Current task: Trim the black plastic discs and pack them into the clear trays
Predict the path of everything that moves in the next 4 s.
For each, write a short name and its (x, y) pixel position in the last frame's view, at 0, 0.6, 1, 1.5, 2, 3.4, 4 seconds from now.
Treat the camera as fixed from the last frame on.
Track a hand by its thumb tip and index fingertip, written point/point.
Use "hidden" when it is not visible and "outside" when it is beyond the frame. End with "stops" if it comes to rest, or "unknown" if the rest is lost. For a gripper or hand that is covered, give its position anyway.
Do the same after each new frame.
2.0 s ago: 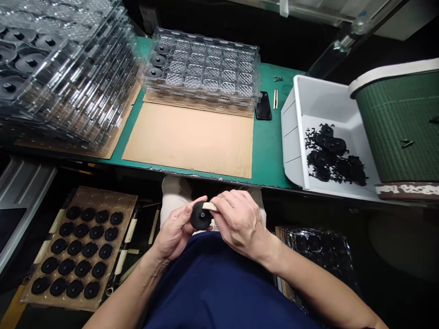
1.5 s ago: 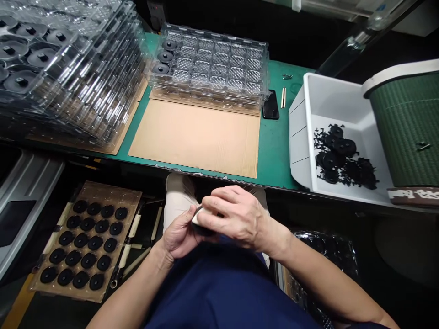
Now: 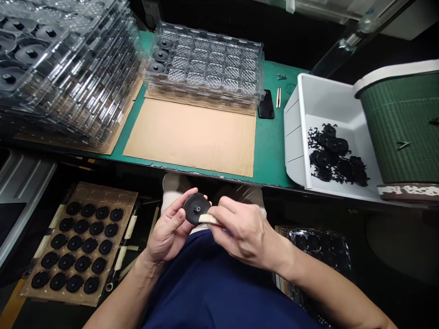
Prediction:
cream-colored block: (208, 219) (210, 209) (193, 223) (199, 209) (213, 187) (232, 225) (233, 221)
black plastic disc: (197, 209) (201, 216) (199, 236) (195, 199) (193, 211) (210, 213) (214, 212)
left hand: (186, 208)/(194, 191) (191, 208)/(203, 197) (197, 210)/(206, 219) (196, 217)/(185, 189) (181, 216)/(188, 192) (206, 209)/(209, 197) (207, 207)/(211, 199)
right hand: (214, 215)/(214, 220) (214, 211)/(218, 217) (201, 227)/(198, 220) (202, 213)/(199, 218) (217, 189)/(211, 184) (219, 198)/(220, 221) (221, 199)/(223, 218)

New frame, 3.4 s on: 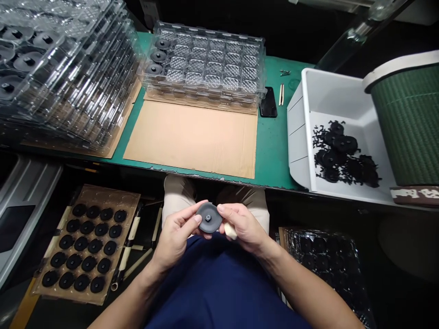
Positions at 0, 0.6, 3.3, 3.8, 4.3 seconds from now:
black plastic disc: hidden hidden outside outside (335, 154)

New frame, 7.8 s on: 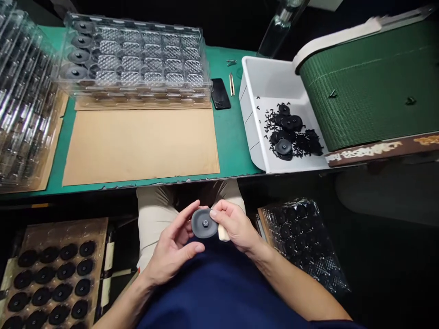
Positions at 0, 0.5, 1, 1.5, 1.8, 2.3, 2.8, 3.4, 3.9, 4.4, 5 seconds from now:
cream-colored block: (224, 233) (214, 225) (195, 240) (196, 239) (194, 249) (194, 243) (194, 243) (190, 233) (191, 234) (189, 219) (191, 222)
black plastic disc: (204, 223) (188, 230) (182, 234) (182, 235) (181, 233) (180, 233) (183, 236) (188, 243) (193, 243) (181, 228) (180, 228)
left hand: (204, 243)/(199, 203) (183, 251)/(180, 209) (187, 257)/(170, 218) (182, 259)/(174, 218) (175, 251)/(173, 212) (164, 239)/(175, 211) (168, 222)/(186, 214) (178, 222)/(199, 228) (182, 219)/(202, 238) (165, 217)/(186, 215) (164, 214)/(186, 212)
right hand: (209, 210)/(214, 217) (206, 200)/(208, 209) (201, 247)/(182, 240) (201, 241)/(188, 242) (199, 242)/(192, 247) (197, 240)/(191, 240) (197, 240)/(194, 240) (198, 238)/(194, 232) (193, 239)/(190, 230) (188, 235)/(191, 228) (193, 223)/(198, 226)

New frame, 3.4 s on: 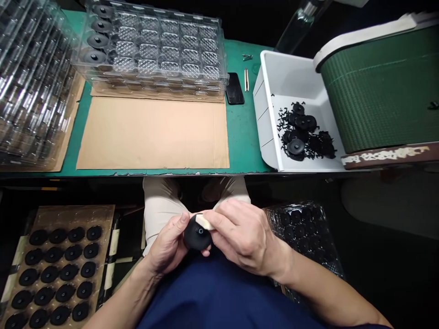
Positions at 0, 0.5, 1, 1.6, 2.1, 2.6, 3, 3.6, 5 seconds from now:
cream-colored block: (204, 222) (205, 222) (203, 208) (204, 212) (196, 208) (180, 203) (178, 213) (176, 216) (190, 219)
black plastic disc: (198, 233) (202, 234) (190, 219) (189, 219) (177, 206) (177, 211) (181, 224) (164, 204) (176, 212)
left hand: (192, 211)/(211, 219) (195, 208)/(214, 229) (179, 204)/(198, 205) (178, 201)/(198, 203) (164, 200)/(177, 188) (170, 209)/(177, 196) (171, 207)/(186, 205) (166, 222)/(150, 190) (162, 204)/(175, 191)
right hand: (213, 227)/(207, 222) (209, 227)/(203, 220) (204, 223)/(204, 218) (207, 213)/(210, 216) (199, 209)/(205, 215) (183, 214)/(191, 219) (183, 218)/(187, 214) (176, 218)/(186, 229) (193, 213)/(203, 221)

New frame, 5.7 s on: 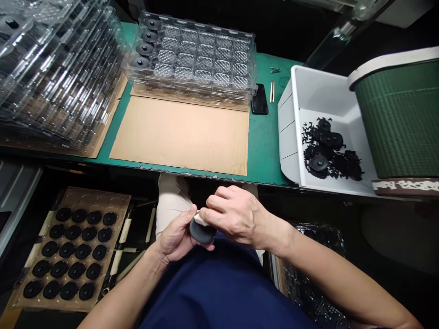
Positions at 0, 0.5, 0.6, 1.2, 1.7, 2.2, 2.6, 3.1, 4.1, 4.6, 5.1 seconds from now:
cream-colored block: (200, 219) (204, 206) (205, 212) (214, 185) hidden hidden hidden (208, 224) (394, 151) stops
black plastic disc: (202, 229) (200, 196) (199, 201) (203, 222) (213, 222) (212, 225) (163, 227) (83, 233) hidden hidden hidden
left hand: (199, 207)/(209, 220) (203, 216)/(192, 190) (201, 217)/(188, 189) (188, 222)/(197, 190) (197, 223)/(208, 215) (195, 233)/(209, 224) (164, 222)/(167, 215) (102, 223)/(101, 225) unknown
right hand: (206, 223)/(205, 218) (207, 211)/(212, 225) (207, 212)/(213, 226) (218, 190)/(215, 190) (222, 219)/(210, 216) (224, 224)/(212, 219) (204, 215)/(205, 220) (198, 226)/(203, 214) (390, 154)/(385, 154) outside (391, 149)/(384, 149)

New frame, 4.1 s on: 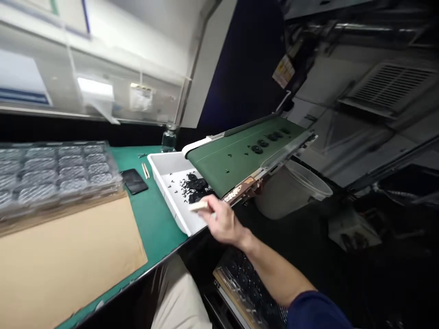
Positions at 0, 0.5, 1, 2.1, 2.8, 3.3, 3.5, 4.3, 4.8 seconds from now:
cream-colored block: (200, 207) (204, 202) (208, 199) (153, 313) outside outside outside outside outside
black plastic disc: (257, 149) (260, 145) (206, 209) outside outside outside outside outside outside
right hand: (198, 210)/(199, 209) (255, 146)/(260, 144) (204, 200)/(205, 199) (145, 326)/(149, 327) outside outside outside outside outside

